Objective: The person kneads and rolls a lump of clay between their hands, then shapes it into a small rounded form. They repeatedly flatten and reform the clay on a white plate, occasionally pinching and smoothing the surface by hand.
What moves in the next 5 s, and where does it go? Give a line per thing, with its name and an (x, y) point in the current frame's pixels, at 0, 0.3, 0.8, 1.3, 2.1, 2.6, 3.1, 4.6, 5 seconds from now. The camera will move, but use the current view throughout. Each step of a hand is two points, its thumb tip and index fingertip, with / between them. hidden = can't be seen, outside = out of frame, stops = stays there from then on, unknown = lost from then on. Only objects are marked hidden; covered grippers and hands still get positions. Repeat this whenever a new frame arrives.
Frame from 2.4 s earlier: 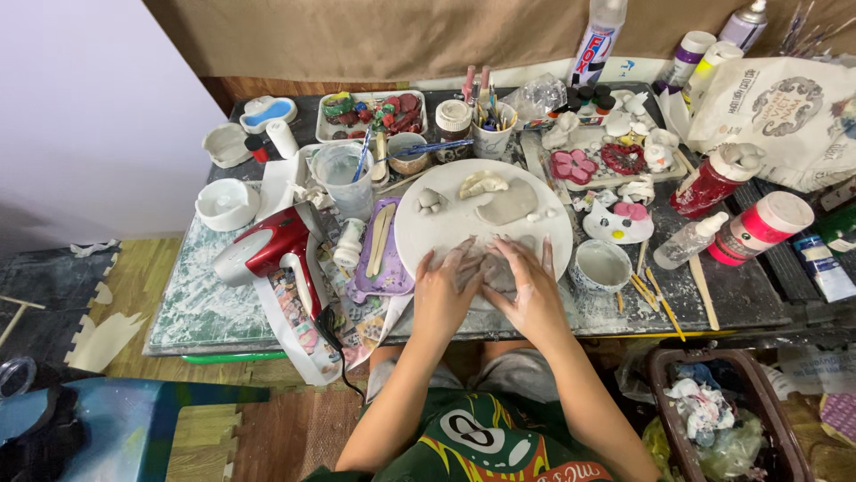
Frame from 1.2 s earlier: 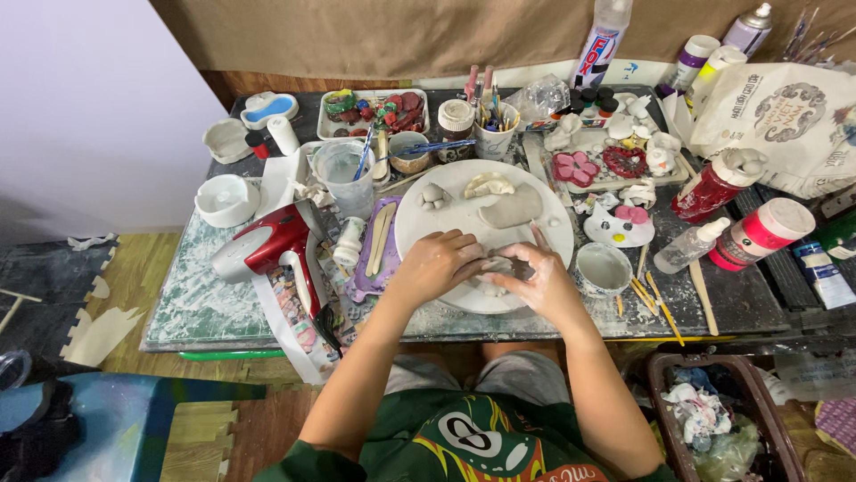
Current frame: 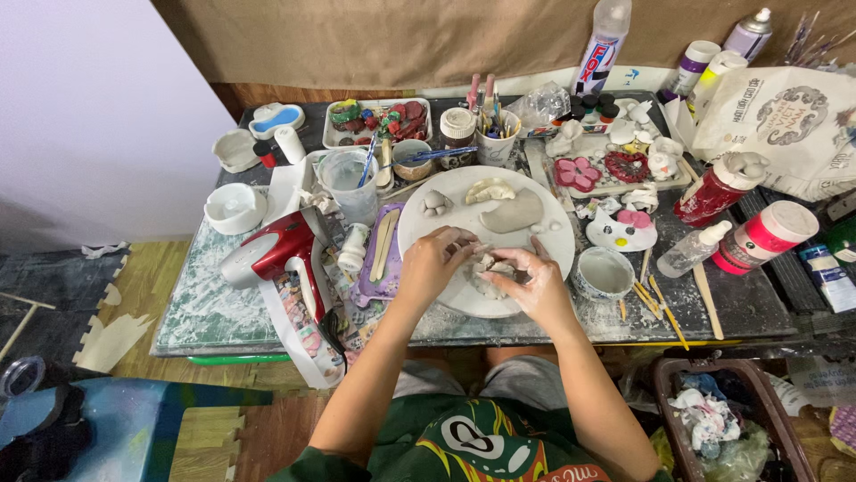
large gray clay lump: (492, 270) (493, 271) (492, 272) (490, 272) (564, 250) (579, 254) (584, 257) (515, 252) (506, 260)
left hand: (472, 251)/(472, 240) (469, 241)/(464, 235) (471, 253)/(476, 243) (473, 243)/(477, 242) (475, 270)/(475, 241) (499, 260)/(511, 238) (525, 240)/(533, 237) (486, 249)/(507, 244) (497, 258)/(510, 253)
right hand: (487, 278)/(493, 260) (489, 279)/(492, 262) (485, 280)/(492, 267) (485, 279)/(489, 265) (575, 247)/(582, 239) (591, 251)/(599, 243) (598, 252)/(604, 244) (521, 269)/(530, 256) (510, 271)/(525, 237)

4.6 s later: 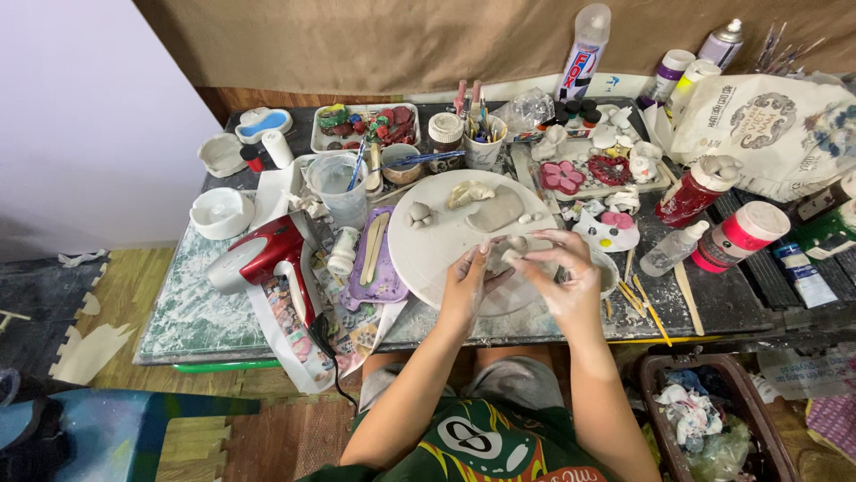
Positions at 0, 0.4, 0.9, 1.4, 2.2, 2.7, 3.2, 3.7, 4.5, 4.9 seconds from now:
large gray clay lump: (511, 252) (502, 259) (497, 256) (485, 254) (480, 270) (492, 255) hidden hidden (503, 265) (504, 285)
left hand: (482, 248)/(502, 244) (493, 258)/(505, 253) (496, 255)/(502, 248) (482, 247)/(491, 240) (461, 235)/(476, 203) (470, 239)/(475, 220) (477, 264)/(485, 231) (430, 233)/(456, 210) (479, 240)/(463, 207) (483, 233)/(507, 211)
right hand: (517, 267)/(526, 255) (507, 269)/(521, 236) (517, 266)/(510, 239) (503, 285)/(504, 232) (493, 266)/(475, 232) (533, 261)/(551, 203) (494, 247)/(489, 196) (467, 269)/(452, 218) (489, 253)/(546, 195) (501, 266)/(501, 190)

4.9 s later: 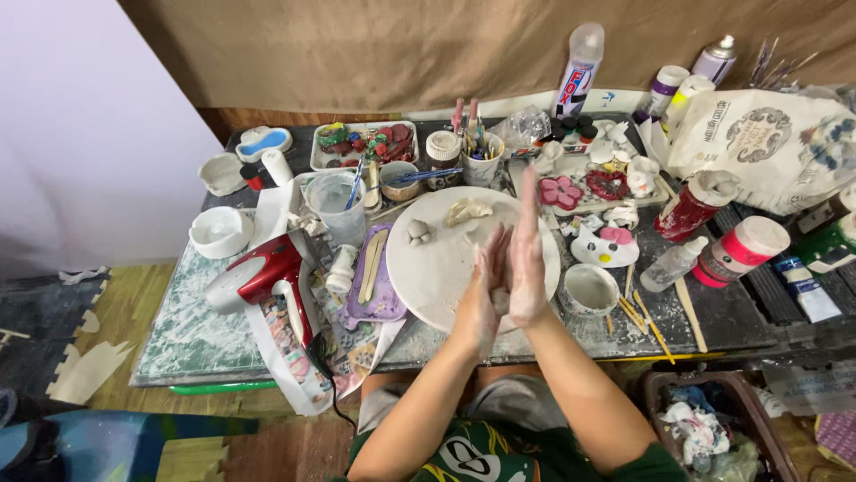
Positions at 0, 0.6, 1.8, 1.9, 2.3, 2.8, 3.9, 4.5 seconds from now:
left hand: (479, 248)/(503, 225) (470, 267)/(480, 218) (484, 263)/(500, 247) (453, 249)/(486, 223) (518, 276)/(527, 267) (505, 268)/(518, 254) (501, 270)/(504, 245) (463, 262)/(499, 219)
right hand: (495, 282)/(494, 206) (450, 318)/(444, 234) (463, 317)/(473, 237) (485, 334)/(451, 267) (480, 335)/(475, 253) (517, 301)/(496, 227) (522, 276)/(497, 215) (511, 283)/(539, 218)

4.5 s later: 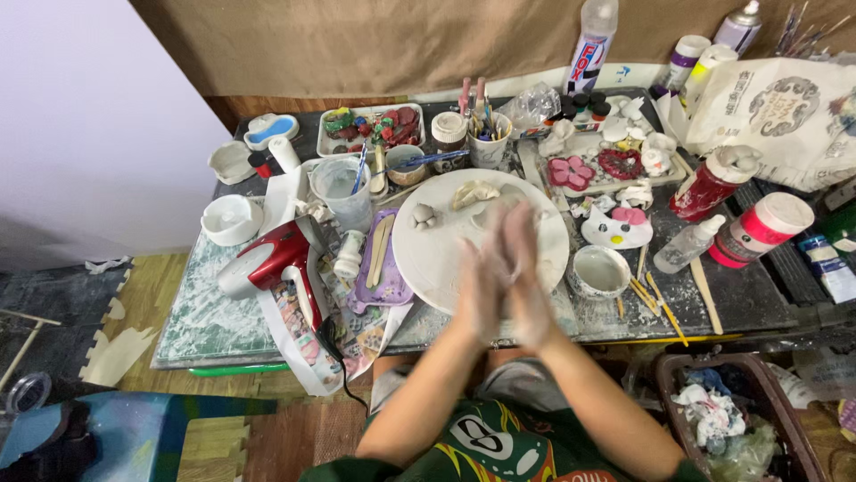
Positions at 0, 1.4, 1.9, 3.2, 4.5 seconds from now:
left hand: (463, 248)/(501, 205) (490, 259)/(501, 241) (509, 281)/(510, 257) (504, 280)/(514, 257) (476, 253)/(510, 230)
right hand: (512, 268)/(542, 204) (516, 287)/(516, 199) (534, 267)/(542, 202) (478, 313)/(483, 236) (512, 270)/(549, 207)

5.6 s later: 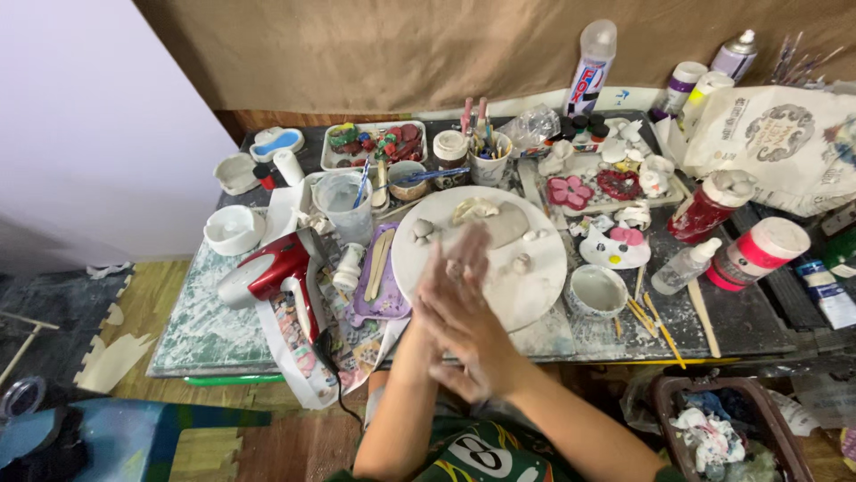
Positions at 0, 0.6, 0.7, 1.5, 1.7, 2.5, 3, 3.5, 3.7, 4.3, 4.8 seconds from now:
left hand: (434, 244)/(472, 225) (470, 259)/(510, 246) (450, 259)/(498, 237) (479, 262)/(498, 244) (451, 257)/(489, 237) (467, 277)/(498, 247) (494, 281)/(533, 271) (485, 282)/(515, 262) (487, 287)/(536, 272) (482, 274)/(525, 246) (513, 264)/(541, 246)
right hand: (436, 347)/(428, 275) (486, 282)/(496, 230) (483, 287)/(480, 251) (462, 322)/(450, 251) (454, 310)/(446, 247) (469, 307)/(465, 268) (529, 306)/(526, 238) (492, 380)/(470, 298) (524, 320)/(537, 250) (534, 306)/(550, 257) (542, 313)/(540, 234)

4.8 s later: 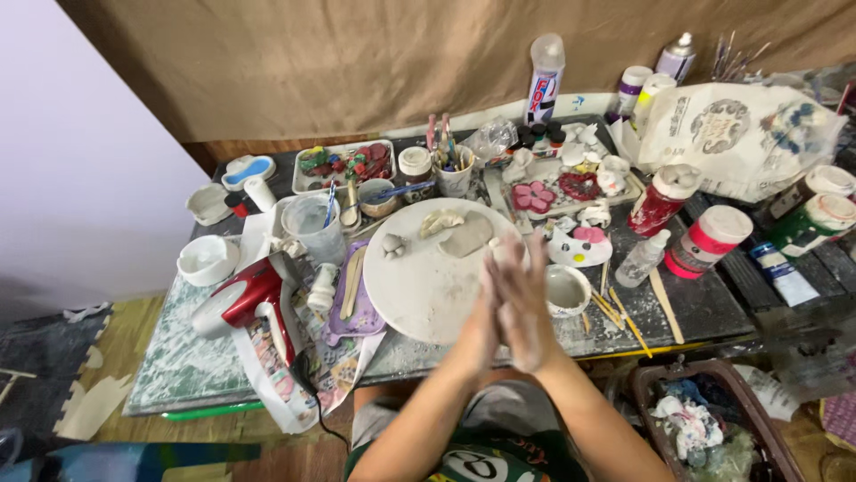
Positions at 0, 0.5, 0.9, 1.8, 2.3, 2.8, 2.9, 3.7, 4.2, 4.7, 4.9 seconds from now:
large gray clay lump: hidden hidden hidden hidden hidden hidden hidden (480, 354) (483, 345) (486, 336) (487, 332)
left hand: (481, 283)/(509, 265) (465, 291)/(492, 293) (448, 292)/(476, 260) (409, 294)/(448, 253) (455, 301)/(478, 288) (462, 296)/(463, 258) (443, 288)/(459, 257) (449, 301)/(479, 263) (449, 286)/(490, 270) (460, 288)/(502, 265) (465, 281)/(499, 268)
right hand: (502, 325)/(496, 252) (488, 335)/(498, 253) (460, 359)/(456, 286) (465, 322)/(500, 261) (466, 332)/(446, 262) (463, 361)/(444, 292) (454, 337)/(444, 281) (474, 336)/(481, 258) (475, 325)/(467, 259) (453, 380)/(441, 307) (497, 333)/(473, 257)

